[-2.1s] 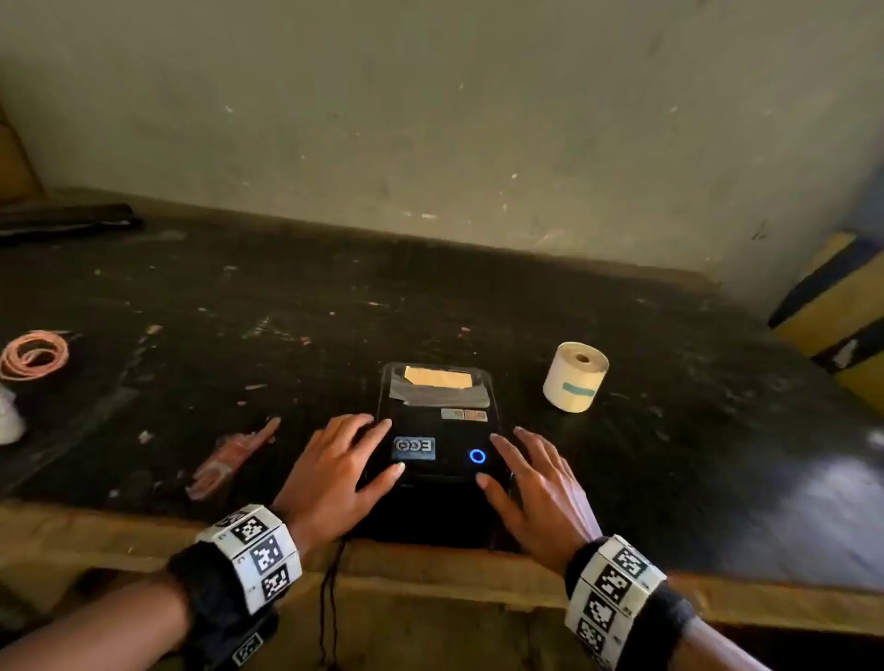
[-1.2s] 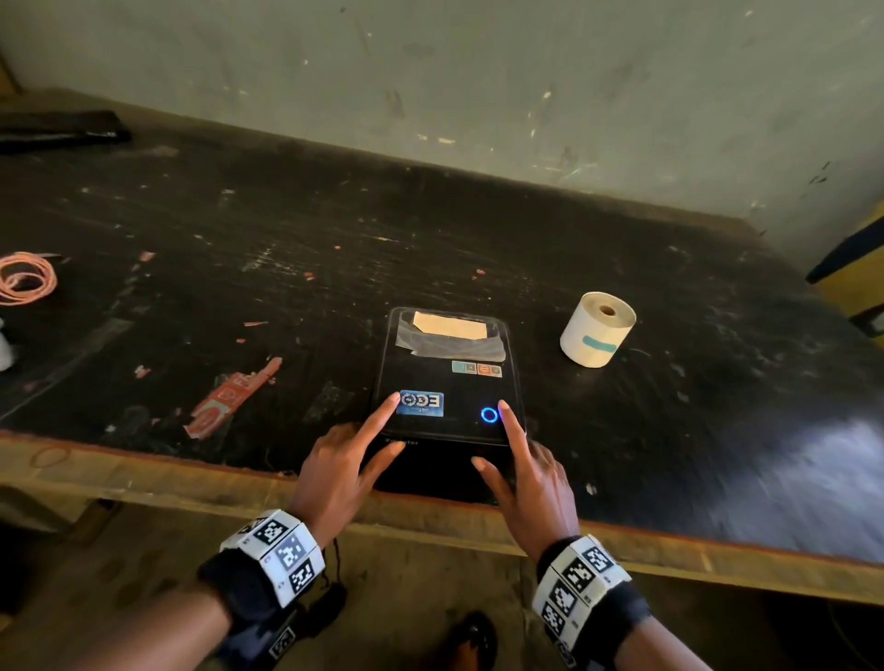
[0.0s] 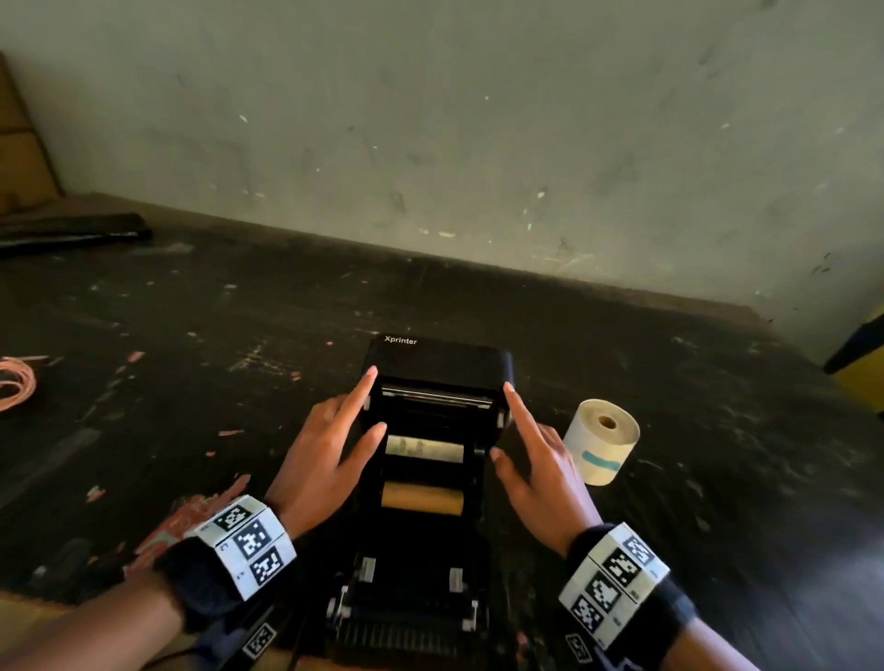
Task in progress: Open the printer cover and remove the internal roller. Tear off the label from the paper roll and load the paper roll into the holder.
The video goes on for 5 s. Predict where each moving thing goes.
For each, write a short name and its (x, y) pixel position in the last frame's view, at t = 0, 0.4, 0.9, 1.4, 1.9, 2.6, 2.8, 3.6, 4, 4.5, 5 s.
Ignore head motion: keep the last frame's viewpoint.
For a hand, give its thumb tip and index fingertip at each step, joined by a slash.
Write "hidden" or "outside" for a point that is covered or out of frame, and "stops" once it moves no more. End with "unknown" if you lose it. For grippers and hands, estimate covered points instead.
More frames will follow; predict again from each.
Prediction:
brown cardboard core tube: (423, 498) (423, 498) (424, 493) (475, 461) (626, 552) (683, 630) (693, 634) (631, 602) (641, 605) stops
black roll holder spindle: hidden hidden (424, 489) (475, 462) (646, 554) (709, 633) (715, 637) (707, 657) stops
black holder side plate: hidden hidden (381, 487) (422, 454) (584, 532) hidden hidden hidden hidden hidden hidden
left hand: (384, 430)/(374, 364) (394, 436)/(382, 376) (386, 526)/(385, 473) (426, 498)/(434, 421) (599, 551)/(592, 493) (567, 585)/(555, 571) (676, 601)/(630, 574) (619, 608)/(616, 580) (639, 571)/(615, 519) (596, 440)/(579, 436) (609, 440)/(599, 425)
right hand: (491, 453)/(510, 380) (494, 453)/(511, 373) (454, 551)/(468, 457) (519, 516)/(535, 443) (663, 587)/(654, 538) (737, 656)/(711, 616) (739, 660)/(714, 619) outside/(721, 636) (736, 614)/(719, 561) (627, 461)/(609, 412) (636, 452)/(630, 412)

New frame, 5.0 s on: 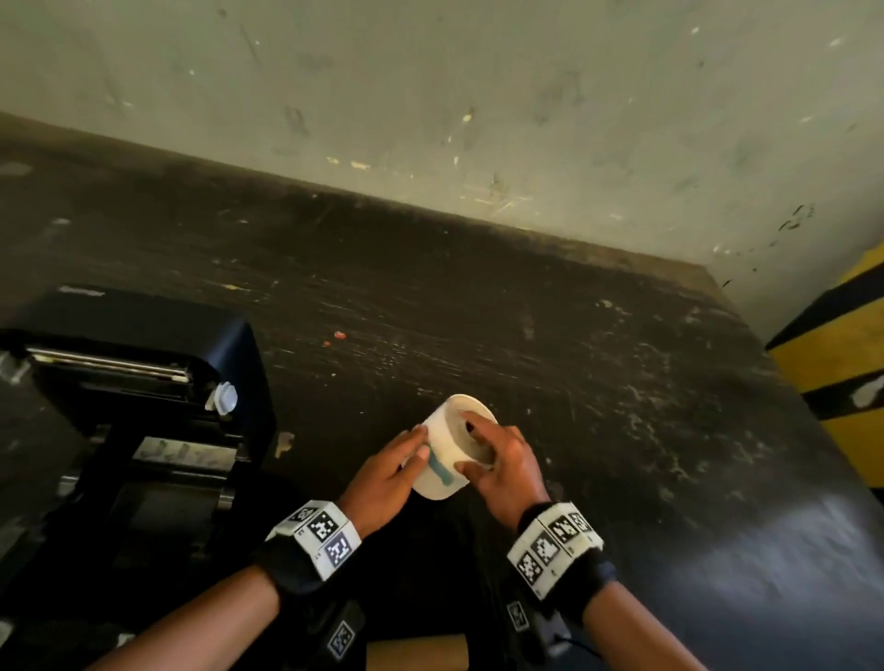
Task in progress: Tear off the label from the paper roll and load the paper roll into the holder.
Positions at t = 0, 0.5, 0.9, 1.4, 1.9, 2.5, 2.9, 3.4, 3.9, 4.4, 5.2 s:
black roll holder spindle: outside outside outside outside outside outside outside outside (567, 608) (556, 596) (531, 524)
white paper roll: (452, 445) (471, 506) (470, 514) (467, 516) (466, 508) (466, 509) (465, 509) (465, 514) (465, 511) (465, 511) (475, 500)
blue-green tape label strip: (439, 468) (478, 501) (474, 521) (474, 527) (487, 568) outside outside outside outside stops
left hand: (426, 448)/(429, 423) (466, 520)/(482, 458) (446, 583)/(462, 518) (437, 586)/(456, 524) (450, 544)/(465, 491) (445, 542)/(461, 489) (444, 544)/(462, 488) (434, 536)/(461, 489) (436, 526)/(466, 480) (432, 527)/(461, 483) (453, 522)/(470, 468)
right hand: (459, 463)/(463, 411) (497, 527)/(521, 480) (491, 509)/(483, 492) (486, 499)/(482, 495) (493, 545)/(490, 543) outside outside/(578, 655) outside (593, 615)/(615, 645) (579, 611)/(599, 639) (534, 538)/(526, 526)

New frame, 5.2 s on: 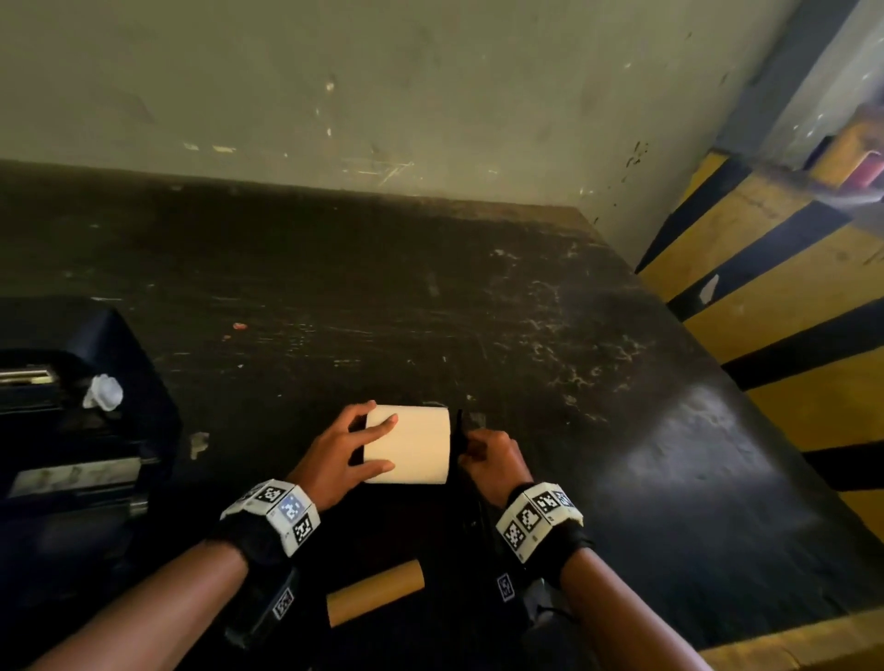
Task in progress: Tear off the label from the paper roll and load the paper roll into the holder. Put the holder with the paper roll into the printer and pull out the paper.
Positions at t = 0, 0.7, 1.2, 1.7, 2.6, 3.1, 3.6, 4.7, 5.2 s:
black roll holder spindle: (457, 445) (427, 449) (404, 452) (404, 454) (402, 444) (402, 443) (405, 443) hidden hidden
black holder side plate: hidden hidden hidden (232, 559) (351, 447) (359, 446) (364, 444) hidden hidden
white paper roll: (407, 444) (407, 443) (408, 446) (408, 448) (407, 443) (407, 442) (409, 442) (409, 465) (242, 552)
left hand: (388, 465)/(394, 413) (388, 463)/(396, 412) (310, 569)/(316, 522) (279, 612)/(264, 563) (346, 458)/(344, 428) (351, 465)/(351, 423) (358, 463)/(359, 412) (380, 479)/(376, 416) (193, 603)/(170, 493)
right hand: (464, 459)/(456, 452) (427, 434)/(431, 404) (430, 439)/(433, 408) (428, 441)/(432, 410) (428, 439)/(431, 406) (426, 434)/(429, 404) (426, 434)/(430, 402) (430, 495)/(444, 430) (285, 583)/(296, 474)

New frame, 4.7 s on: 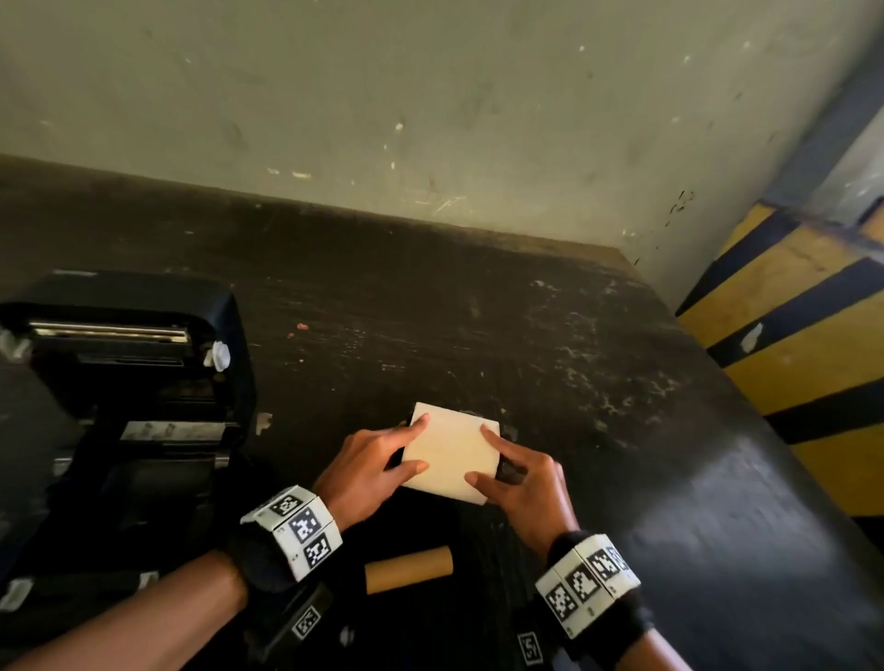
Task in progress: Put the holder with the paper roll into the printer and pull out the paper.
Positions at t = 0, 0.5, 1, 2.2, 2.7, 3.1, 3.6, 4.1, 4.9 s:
white paper roll: (452, 452) (326, 483) (70, 505) (117, 494) (109, 496) (116, 500) (121, 497) (117, 495) (124, 495)
left hand: (426, 460)/(426, 405) (290, 515)/(279, 428) outside (52, 520)/(83, 464) (32, 541)/(52, 498) (48, 549)/(44, 531) (35, 566)/(20, 554) (27, 561)/(10, 551) (35, 555)/(19, 544)
right hand: (468, 480)/(485, 426) (353, 520)/(367, 434) (92, 537)/(121, 447) (134, 524)/(148, 461) (131, 541)/(133, 487) (144, 544)/(134, 513) (147, 554)/(160, 532) (135, 555)/(166, 530) (146, 552)/(163, 532)

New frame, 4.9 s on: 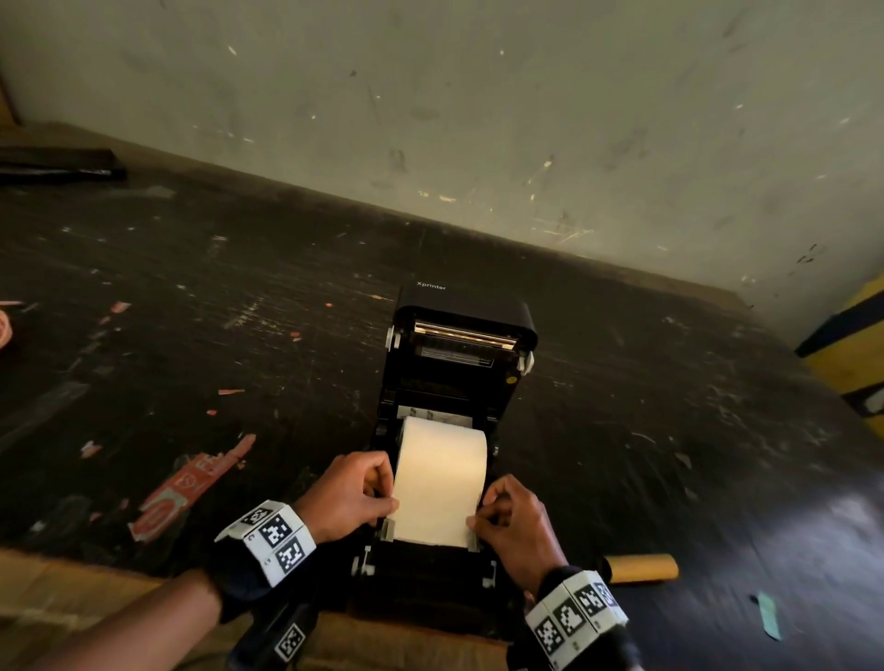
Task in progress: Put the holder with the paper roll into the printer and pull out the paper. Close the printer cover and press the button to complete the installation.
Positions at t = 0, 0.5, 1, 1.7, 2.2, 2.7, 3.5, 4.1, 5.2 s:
black label printer with hinged cover: (459, 356) (459, 356) (459, 356) (459, 356) (459, 356) (459, 356) (459, 356) (458, 343) (454, 491)
white paper roll: (442, 466) (440, 467) (440, 466) (445, 462) (440, 453) (429, 441) (428, 468) (428, 468) hidden
left hand: (397, 503)/(390, 492) (398, 504)/(389, 493) (396, 508)/(391, 495) (405, 576)/(410, 555) (412, 589)/(402, 590) outside (420, 401)/(409, 342) (445, 292)/(437, 275) (420, 603)/(403, 477)
right hand: (470, 515)/(481, 500) (469, 518)/(483, 503) (471, 520)/(481, 510) (450, 580)/(444, 573) (457, 603)/(449, 601) outside (517, 433)/(528, 369) (504, 306)/(508, 287) (476, 591)/(504, 480)

